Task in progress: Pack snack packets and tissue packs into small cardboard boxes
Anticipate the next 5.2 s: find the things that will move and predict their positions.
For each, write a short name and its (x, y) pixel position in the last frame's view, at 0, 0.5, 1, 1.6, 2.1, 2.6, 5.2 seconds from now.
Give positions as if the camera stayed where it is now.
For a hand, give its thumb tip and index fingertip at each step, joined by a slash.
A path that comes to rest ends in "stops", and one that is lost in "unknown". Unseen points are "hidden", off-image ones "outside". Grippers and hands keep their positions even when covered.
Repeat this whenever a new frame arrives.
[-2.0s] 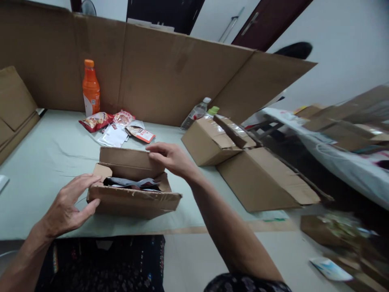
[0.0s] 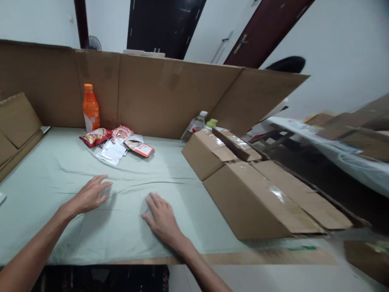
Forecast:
small cardboard box with notched flaps: (5, 150) (5, 150) outside (118, 198) (114, 190) (113, 186) (109, 190)
red snack bag: (96, 137) (96, 137) (96, 137) (96, 137) (96, 137) (96, 137) (220, 227)
orange-edged snack packet: (140, 148) (140, 148) (140, 148) (140, 148) (140, 148) (143, 152) (158, 149)
left hand: (105, 196)/(112, 185) (104, 164)/(102, 154) outside (92, 208)/(99, 214) (73, 202)/(87, 195) (75, 203)/(84, 194) (154, 273)/(176, 259)
right hand: (145, 214)/(144, 200) (134, 221)/(130, 203) (132, 220)/(129, 205) (158, 215)/(151, 177) (147, 167)/(148, 156) (151, 163)/(144, 155) (270, 209)/(262, 211)

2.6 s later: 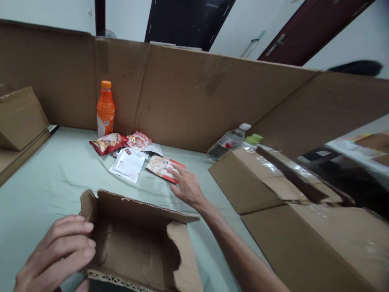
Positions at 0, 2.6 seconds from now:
small cardboard box with notched flaps: (140, 247) (144, 286)
orange-edged snack packet: (165, 168) (239, 205)

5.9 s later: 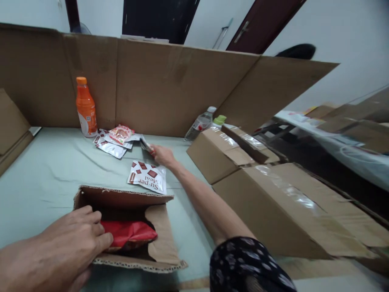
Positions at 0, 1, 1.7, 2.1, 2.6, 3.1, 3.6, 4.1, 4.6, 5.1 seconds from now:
small cardboard box with notched flaps: (128, 227) (118, 228) (117, 222) (118, 227) (115, 232) (117, 229) (117, 231) (121, 232) (113, 257) (122, 231)
orange-edged snack packet: (146, 146) (96, 205) (117, 220) stops
white packet with brown squares: (146, 177) (146, 177) (146, 177) (152, 174) (147, 195) (114, 206) (128, 202) stops
left hand: (86, 252)/(109, 245) (87, 253)/(97, 259) (78, 250)/(97, 246) (81, 251)/(95, 251) (86, 250)/(95, 257) (86, 253)/(94, 258) (82, 252)/(94, 258) (85, 262)/(96, 256) outside/(68, 282) (76, 245)/(93, 231)
right hand: (152, 155)/(149, 149) (107, 223)/(105, 221) (157, 170)/(158, 163) (157, 178)/(160, 178) (190, 223)/(173, 220) (129, 215)/(117, 216) (178, 274)/(143, 271) unknown

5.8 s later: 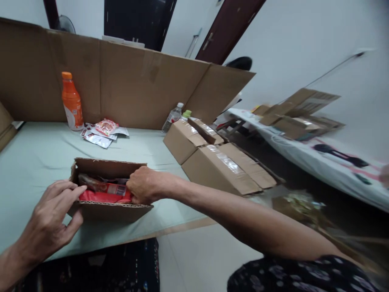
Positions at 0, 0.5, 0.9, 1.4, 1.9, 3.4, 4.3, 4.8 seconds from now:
small cardboard box with notched flaps: (109, 192) (112, 194) (113, 194) (111, 197) (104, 192) (173, 145) stops
small cardboard box with barcode on flap: (4, 118) (4, 118) (4, 118) (4, 118) hidden outside (94, 176) (92, 169)
left hand: (77, 201)/(88, 188) (78, 202)/(87, 193) (75, 202)/(85, 186) (74, 199)/(78, 175) (76, 183)/(86, 172) outside (54, 199)/(67, 198) unknown
right hand: (133, 199)/(135, 197) (131, 197)/(142, 199) (148, 191)/(135, 191) (137, 175)/(130, 177) (129, 218)/(124, 177) (126, 201)/(128, 189) (138, 160)/(126, 165) (111, 135)/(104, 131)

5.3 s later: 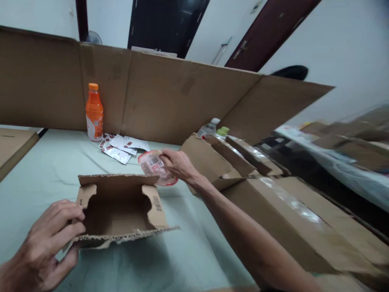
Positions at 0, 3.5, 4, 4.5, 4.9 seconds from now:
small cardboard box with barcode on flap: (120, 211) (131, 217) (129, 225) (123, 222) (127, 217)
pink and red snack packet: (157, 167) (125, 230) hidden hidden hidden
white and brown flat packet: (137, 144) (175, 197) (117, 213) (122, 220) (122, 220)
left hand: (70, 237)/(85, 236) (78, 238)/(95, 235) (80, 245)/(86, 247) (61, 244)/(65, 217) (87, 227)/(94, 208)
right hand: (159, 156)/(157, 161) (180, 198)/(179, 205) (138, 221)/(130, 227) (146, 192)/(136, 178) (141, 178)/(143, 184)

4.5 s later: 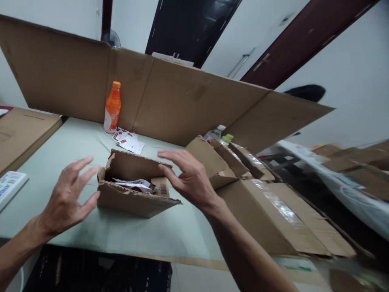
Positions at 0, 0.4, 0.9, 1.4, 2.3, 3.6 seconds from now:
small cardboard box with barcode on flap: (137, 185) (139, 183) (133, 185) (180, 206) (230, 205) (233, 207)
left hand: (95, 188)/(103, 168) (110, 185)/(115, 174) (107, 178)/(116, 173) (139, 192)/(147, 175) (122, 217)/(126, 209) (112, 252)/(120, 236)
right hand: (157, 165)/(149, 156) (151, 160)/(152, 166) (148, 211)/(142, 176) (202, 230)/(202, 199) (243, 217)/(262, 217) (149, 237)/(149, 221)

